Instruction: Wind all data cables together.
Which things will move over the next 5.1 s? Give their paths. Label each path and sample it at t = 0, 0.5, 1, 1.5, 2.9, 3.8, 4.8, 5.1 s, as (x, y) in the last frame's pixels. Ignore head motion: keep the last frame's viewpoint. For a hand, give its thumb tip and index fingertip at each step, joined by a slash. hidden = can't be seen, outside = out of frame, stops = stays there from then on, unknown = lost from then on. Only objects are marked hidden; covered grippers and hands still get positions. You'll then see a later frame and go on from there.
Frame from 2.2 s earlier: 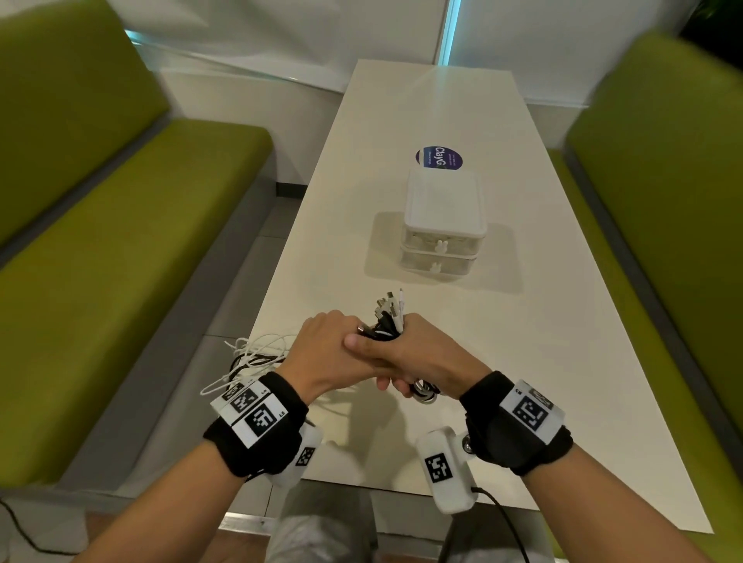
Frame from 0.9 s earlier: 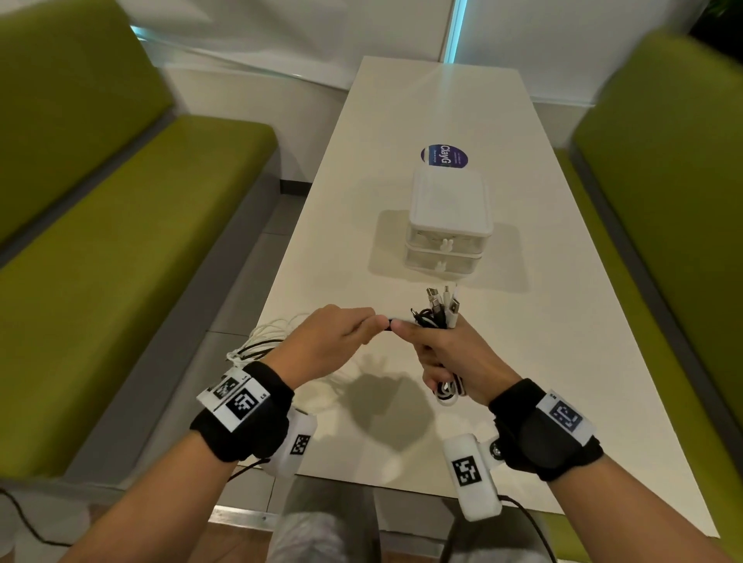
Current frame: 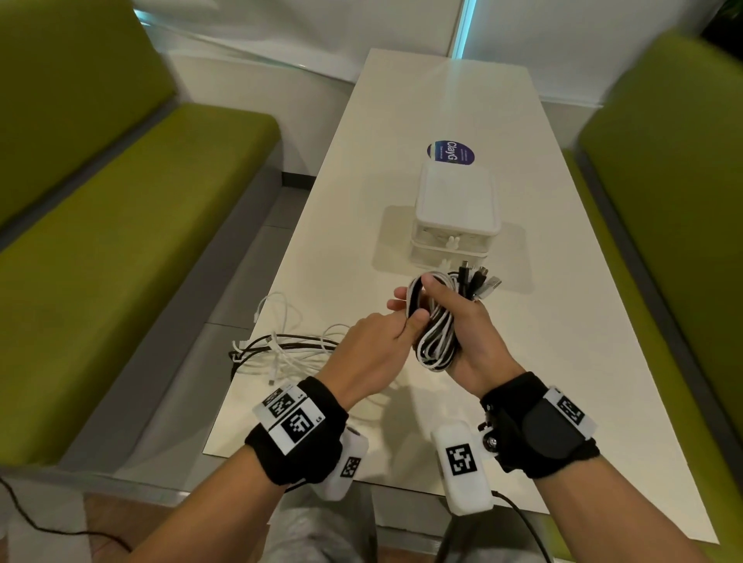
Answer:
bundle of black and white data cables: (441, 318) (445, 314) (466, 311) (468, 318) (479, 313) (476, 308) (435, 321) (429, 332)
left hand: (427, 308)/(408, 348) (433, 313)/(424, 346) (339, 267)/(357, 274) (356, 294)/(358, 306) (440, 360)/(436, 337) (406, 370)/(406, 255) (413, 350)/(394, 353) (381, 335)/(379, 348)
right hand: (424, 278)/(402, 287) (424, 272)/(434, 309) (444, 267)/(457, 291) (441, 281)/(461, 305) (445, 279)/(472, 306) (454, 263)/(467, 294) (392, 315)/(395, 313) (382, 332)/(380, 290)

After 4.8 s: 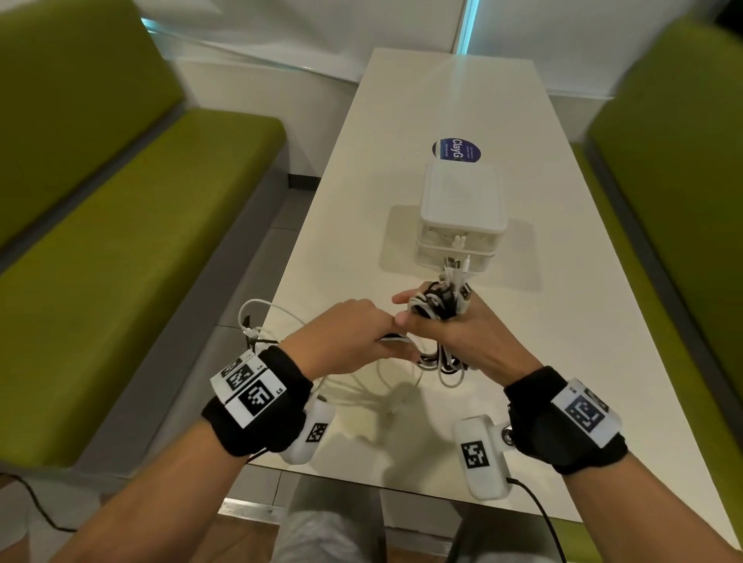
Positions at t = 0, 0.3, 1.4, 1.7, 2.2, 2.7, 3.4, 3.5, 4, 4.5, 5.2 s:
bundle of black and white data cables: (441, 323) (435, 334) (402, 330) (412, 326) (412, 343) (430, 323) (449, 322) (444, 327) (433, 339) (431, 343) (455, 328)
left hand: (420, 352)/(401, 355) (387, 337)/(385, 350) (416, 369)/(385, 344) (449, 353)/(403, 322) (431, 332)/(401, 331) (421, 335)/(413, 308) (401, 291)/(399, 337) (404, 287)/(392, 334) (411, 296)/(399, 345) (404, 281)/(416, 330) (425, 345)/(401, 284)
right hand: (398, 317)/(400, 315) (387, 335)/(384, 292) (388, 358)/(370, 298) (401, 348)/(399, 264) (390, 393)/(375, 324) (410, 349)/(416, 361) (406, 305)/(417, 326) (400, 311)/(408, 325) (393, 328)/(383, 296) (401, 329)/(382, 315) (429, 296)/(407, 305)

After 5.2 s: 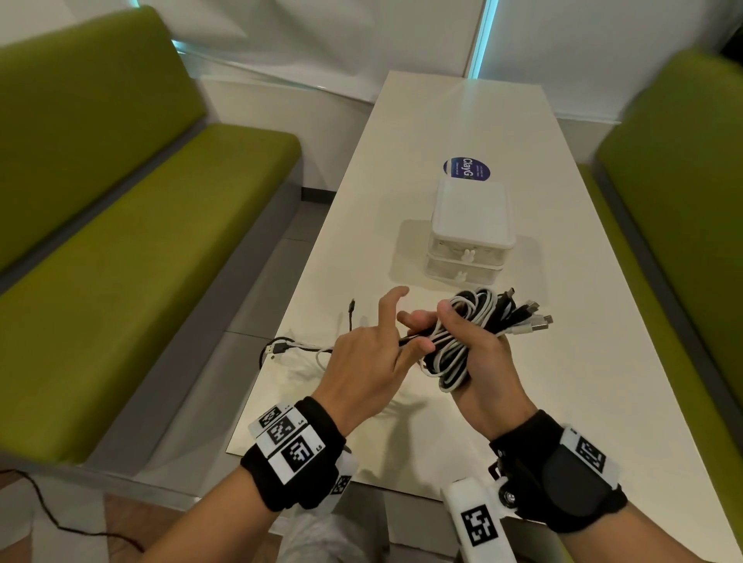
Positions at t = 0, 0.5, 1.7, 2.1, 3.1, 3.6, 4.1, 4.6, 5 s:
bundle of black and white data cables: (464, 334) (487, 316) (447, 351) (443, 349) (443, 347) (463, 330) (441, 331) (443, 340) (461, 323)
left hand: (436, 348)/(413, 292) (393, 360)/(344, 361) (434, 331)/(412, 358) (432, 328)/(414, 355) (456, 331)/(395, 354) (416, 314)/(381, 344) (405, 274)/(425, 286) (391, 269)/(434, 289) (423, 295)/(437, 311)
right hand: (441, 303)/(418, 312) (455, 287)/(475, 307) (410, 362)/(410, 354) (421, 367)/(416, 352) (410, 349)/(423, 361) (427, 333)/(441, 338) (408, 336)/(402, 305) (411, 341)/(403, 312) (428, 306)/(437, 293)

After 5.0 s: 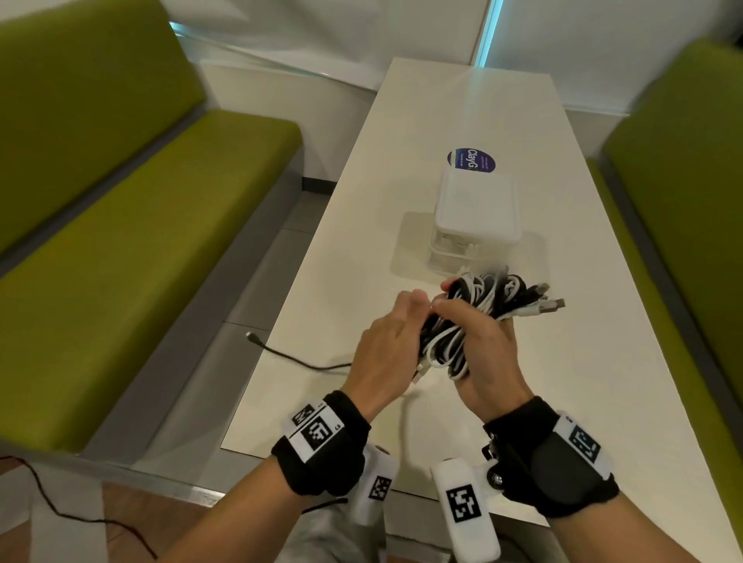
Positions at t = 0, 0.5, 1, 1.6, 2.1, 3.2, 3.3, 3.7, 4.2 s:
bundle of black and white data cables: (464, 320) (453, 327) (463, 343) (452, 362) (451, 359) (466, 329) (474, 325) (484, 330) (485, 327)
left hand: (426, 292)/(439, 308) (409, 314)/(424, 360) (341, 331)/(332, 354) (416, 303)/(413, 323) (424, 300)/(434, 321) (478, 389)/(480, 331) (467, 378)/(473, 341) (470, 383)/(462, 376) (473, 380)/(476, 374)
right hand: (430, 303)/(440, 289) (422, 320)/(423, 305) (432, 343)/(435, 336) (424, 336)/(415, 337) (424, 354)/(417, 338) (437, 317)/(428, 315) (446, 312)/(432, 310) (453, 332)/(449, 275) (451, 323)/(435, 321)

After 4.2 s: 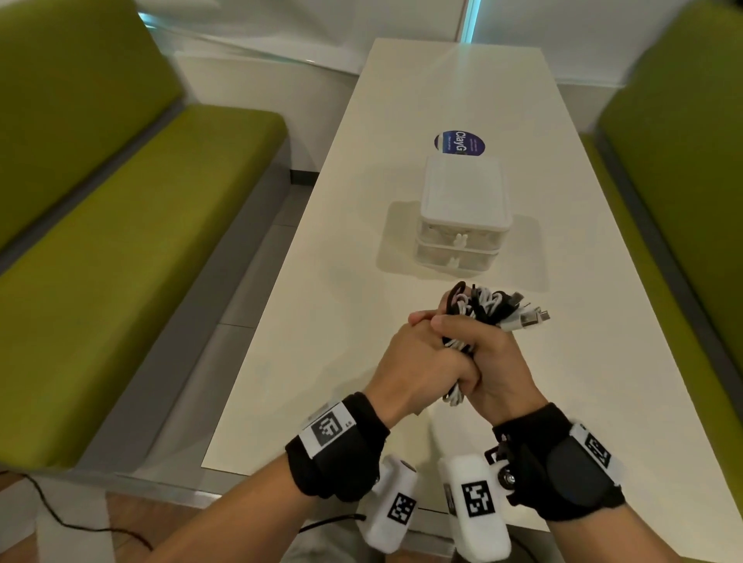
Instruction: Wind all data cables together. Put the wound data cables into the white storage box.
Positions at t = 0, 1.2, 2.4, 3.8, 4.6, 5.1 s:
bundle of black and white data cables: (474, 327) (511, 249) (509, 331) (447, 322) (458, 347) (463, 345)
white storage box: (464, 210) (464, 206) (473, 272) (456, 269) (483, 288) (483, 288)
clear plastic drawer: (455, 259) (454, 256) (463, 353) (485, 407) stops
left hand: (462, 385)/(465, 378) (459, 282)/(457, 251) (431, 412)/(439, 392) (431, 351)/(431, 272) (444, 324)/(432, 274) (456, 333)/(433, 273)
right hand: (436, 325)/(420, 322) (488, 236)/(485, 230) (478, 327)/(465, 280) (443, 343)/(461, 339) (429, 356)/(444, 351) (448, 347)/(458, 358)

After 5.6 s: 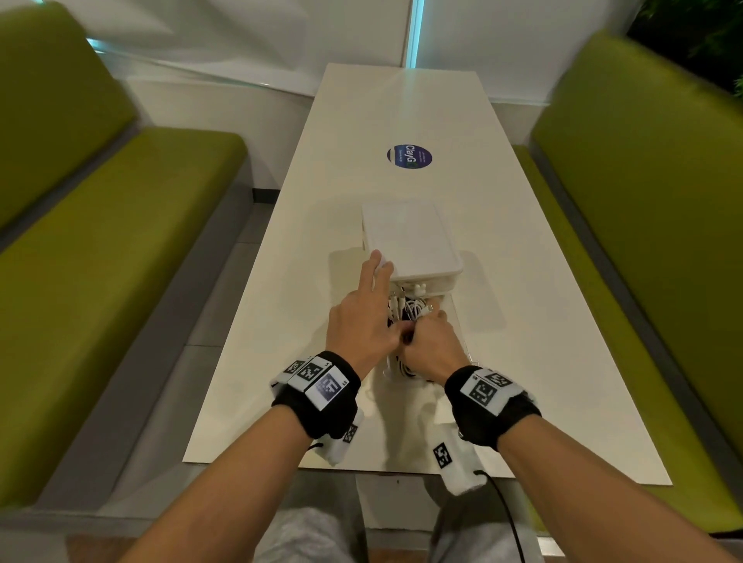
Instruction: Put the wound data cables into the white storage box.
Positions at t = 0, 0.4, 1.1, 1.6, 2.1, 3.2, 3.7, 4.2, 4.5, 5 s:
bundle of black and white data cables: (410, 326) (413, 330) (420, 346) (419, 338) (427, 339) (421, 334) stops
left hand: (416, 322)/(392, 267) (416, 330)/(398, 272) (413, 335)/(398, 275) (419, 334)/(398, 274) (426, 345)/(399, 276) (423, 347)/(397, 275) (395, 307)/(378, 303) (414, 325)/(402, 320) (410, 322)/(411, 309) (404, 347)/(408, 343)
right hand: (402, 341)/(412, 342) (397, 349)/(434, 313) (408, 364)/(406, 328) (423, 364)/(436, 311) (445, 344)/(432, 319) (430, 373)/(429, 340) (420, 408)/(424, 341) (423, 413)/(419, 338) (428, 412)/(422, 342) (420, 390)/(433, 321)

